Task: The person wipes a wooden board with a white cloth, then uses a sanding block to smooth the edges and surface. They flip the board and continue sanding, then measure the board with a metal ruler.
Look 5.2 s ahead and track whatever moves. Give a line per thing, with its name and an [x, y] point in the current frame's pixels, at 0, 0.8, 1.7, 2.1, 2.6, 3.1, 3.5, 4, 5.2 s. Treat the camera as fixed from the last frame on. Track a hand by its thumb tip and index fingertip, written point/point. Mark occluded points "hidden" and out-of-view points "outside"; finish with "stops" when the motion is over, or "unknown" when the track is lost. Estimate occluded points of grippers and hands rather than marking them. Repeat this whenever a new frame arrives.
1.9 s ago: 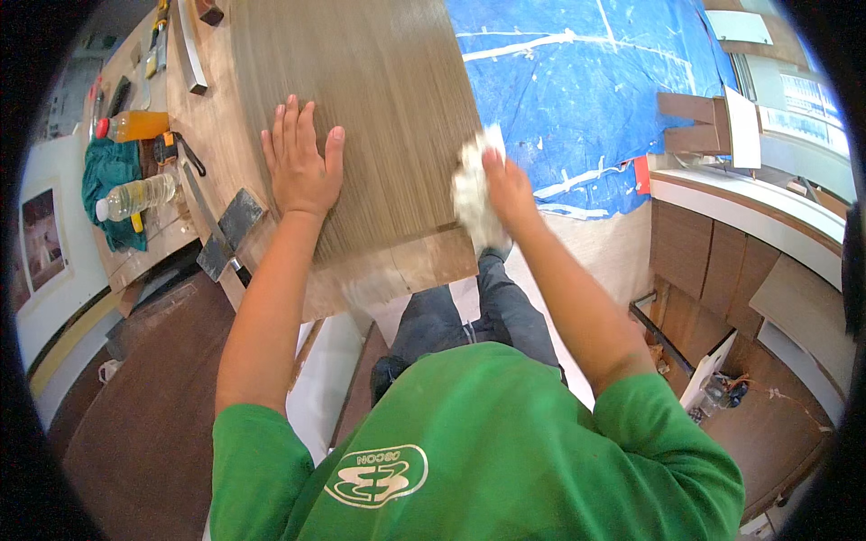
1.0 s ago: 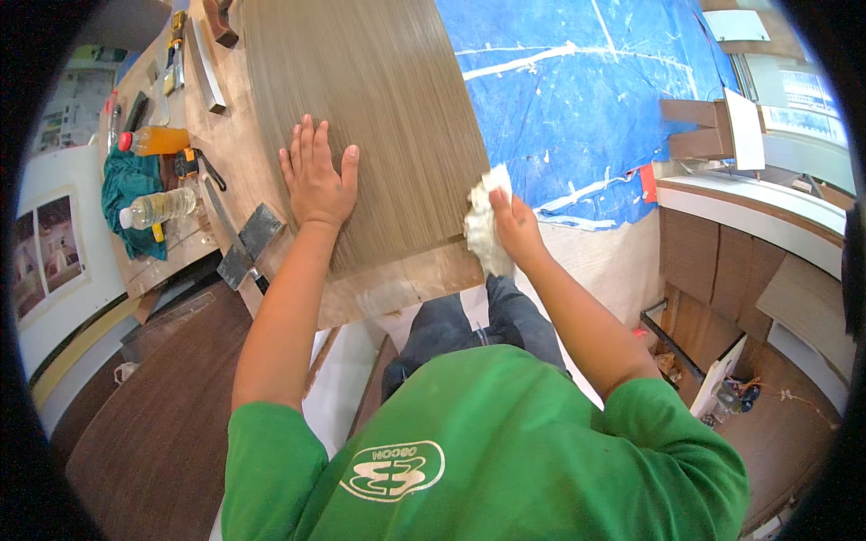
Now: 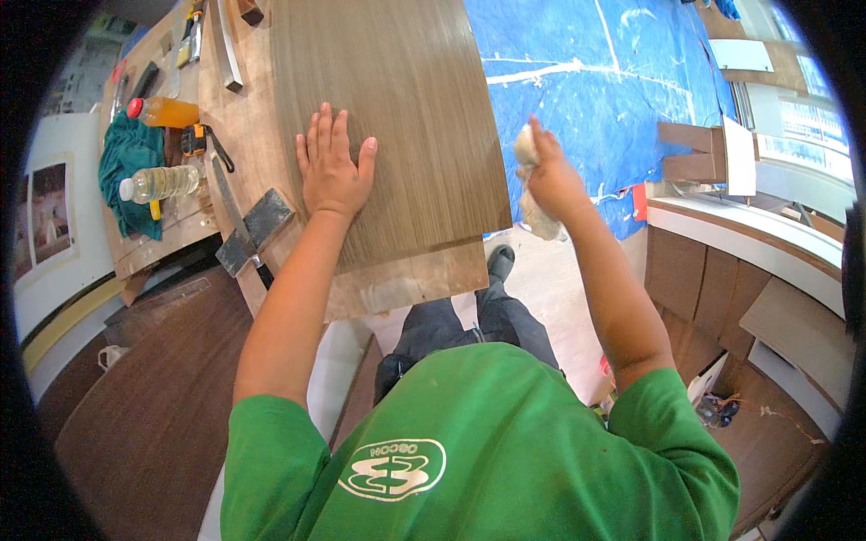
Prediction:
white cloth: [533, 189] [451, 33] outside [458, 68] outside outside outside outside outside
right hand: [530, 170]/[532, 114] [437, 51]/[462, 26] outside [459, 94]/[471, 48] outside outside outside [365, 21]/outside [283, 8]/outside

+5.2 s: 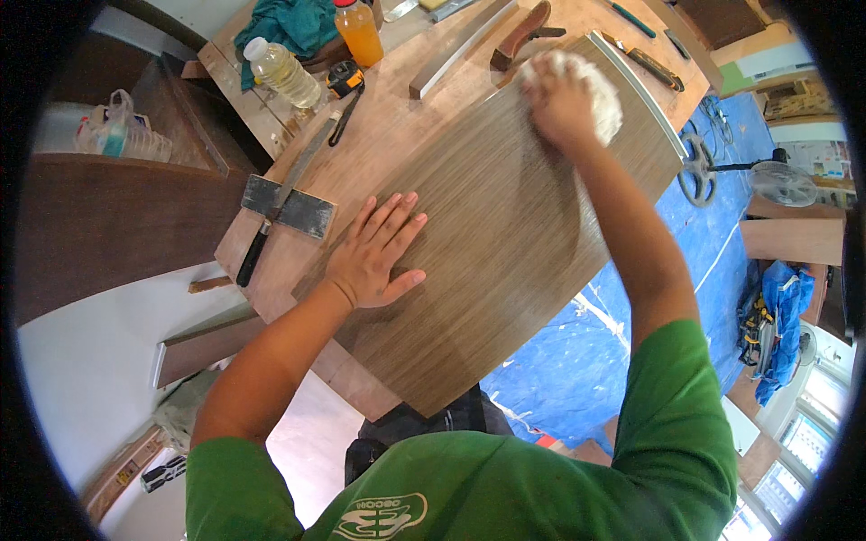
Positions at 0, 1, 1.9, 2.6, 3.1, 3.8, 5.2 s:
white cloth: [575, 97] [571, 100] [628, 164] [546, 223] [334, 308] [333, 309] [479, 410]
left hand: [420, 273]/[422, 213] [423, 270]/[421, 209] [421, 262]/[413, 201] [303, 365]/[296, 334] [337, 410]/[339, 412] [339, 399]/[342, 397] [300, 372]/[297, 369]
right hand: [525, 84]/[536, 58] [529, 83]/[535, 61] [603, 139]/[624, 121] [520, 195]/[552, 166] [329, 319]/[317, 284] [329, 313]/[314, 278] [497, 393]/[506, 374]

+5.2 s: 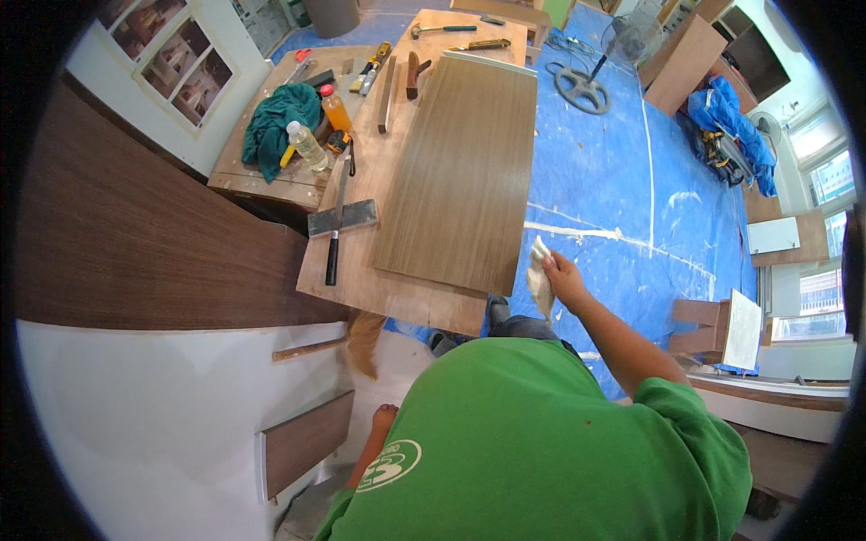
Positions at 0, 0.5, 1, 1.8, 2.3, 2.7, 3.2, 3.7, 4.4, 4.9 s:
white cloth: [540, 276] [441, 218] [417, 167] [428, 175] stops
left hand: [401, 409]/[398, 410] [386, 412]/[387, 424] [388, 423]/[395, 436] [430, 371]/[433, 378] [560, 501]/[525, 365] [573, 537]/[537, 408] [596, 526]/[552, 394] [629, 496]/[559, 352] [404, 354]/[410, 358] [476, 345]/[488, 343]
right hand: [542, 260]/[540, 253] [447, 224]/[439, 202] [403, 174]/[393, 143] [560, 351]/[564, 356] [568, 322]/[570, 321] [563, 315]/[564, 316] [567, 318]/[569, 318] [573, 316]/[570, 315] [583, 345]/[595, 341] [583, 308]/[579, 303]

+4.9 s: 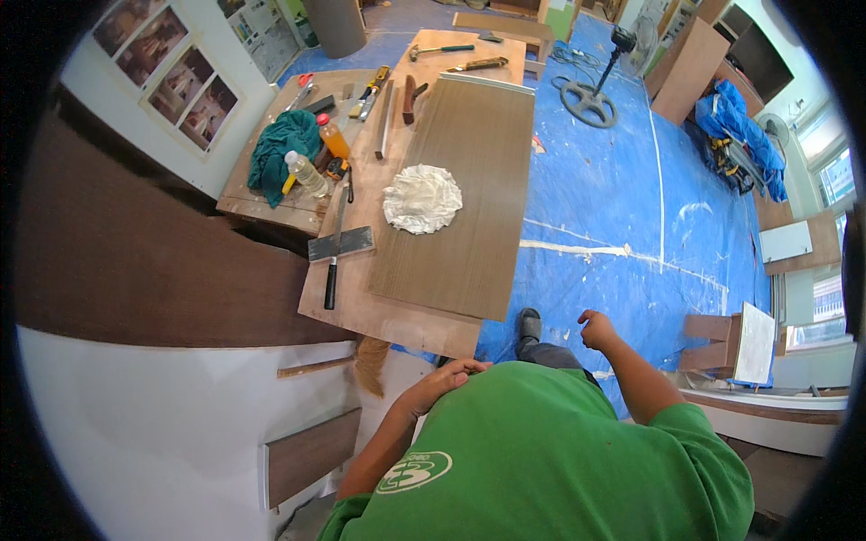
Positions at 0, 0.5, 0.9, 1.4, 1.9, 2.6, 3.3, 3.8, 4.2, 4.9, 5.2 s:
dark gray sanding block: [490, 38] [490, 38] [490, 38] [490, 38] [490, 38] [490, 38] [490, 38] [486, 43] [509, 37] [576, 119] [562, 137]
left hand: [463, 371]/[477, 368] [534, 302]/[534, 306] [614, 275]/[605, 275] [528, 165]/[520, 171] [468, 125]/[446, 125] [460, 130]/[434, 136] unknown
right hand: [584, 329]/[580, 324] [618, 337]/[614, 320] [651, 304]/[648, 304] [652, 292]/[650, 290] [647, 229]/[648, 223] [501, 85]/[495, 85] [487, 86]/[480, 87] [494, 49]/[486, 44] [515, 37]/[509, 36] [580, 122]/[573, 120] [567, 139]/[556, 134]

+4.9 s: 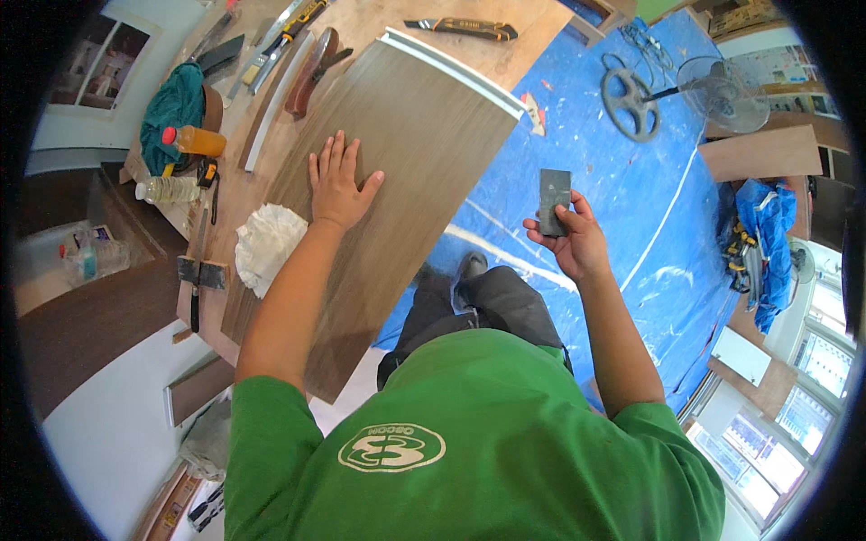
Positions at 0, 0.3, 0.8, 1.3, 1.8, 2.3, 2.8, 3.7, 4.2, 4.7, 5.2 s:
dark gray sanding block: [553, 202] [514, 216] [494, 144] [466, 183] [472, 180] [432, 235] [409, 284] [408, 278] [479, 163] [501, 139] [502, 136]
right hand: [557, 208]/[553, 192] [522, 220]/[515, 197] [496, 166]/[490, 142] [473, 214]/[459, 189] [472, 219]/[457, 191] [451, 257]/[427, 232] [438, 299]/[409, 272] [438, 292]/[406, 270] [499, 182]/[478, 153] [516, 164]/[499, 134] [516, 160]/[503, 130]

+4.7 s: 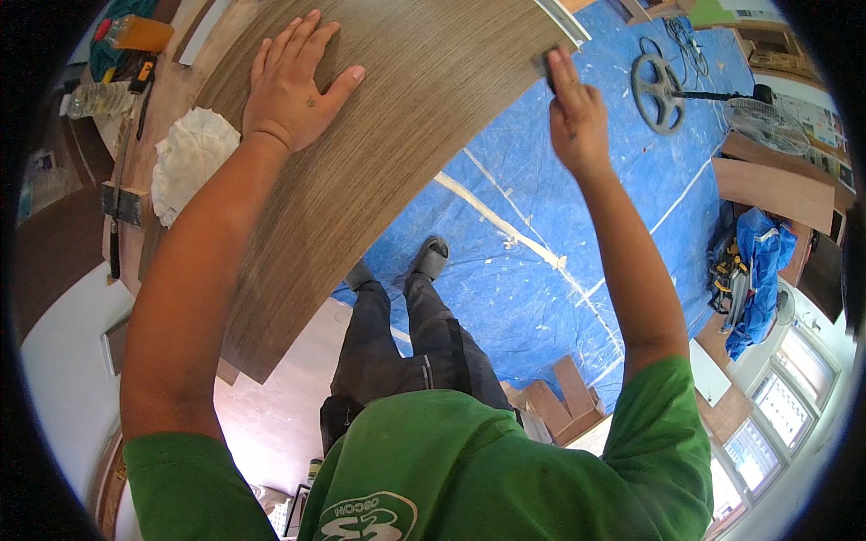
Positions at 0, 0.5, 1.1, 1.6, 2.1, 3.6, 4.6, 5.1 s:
dark gray sanding block: [549, 65] [551, 62] [581, 68] [575, 73] [594, 121] [563, 104] stops
right hand: [556, 105]/[546, 58] [557, 100]/[553, 55] [565, 88]/[585, 55] [562, 83]/[579, 51] [612, 103]/[587, 87] [556, 99]/[561, 67] [573, 65]/[572, 69] [573, 64]/[576, 69]

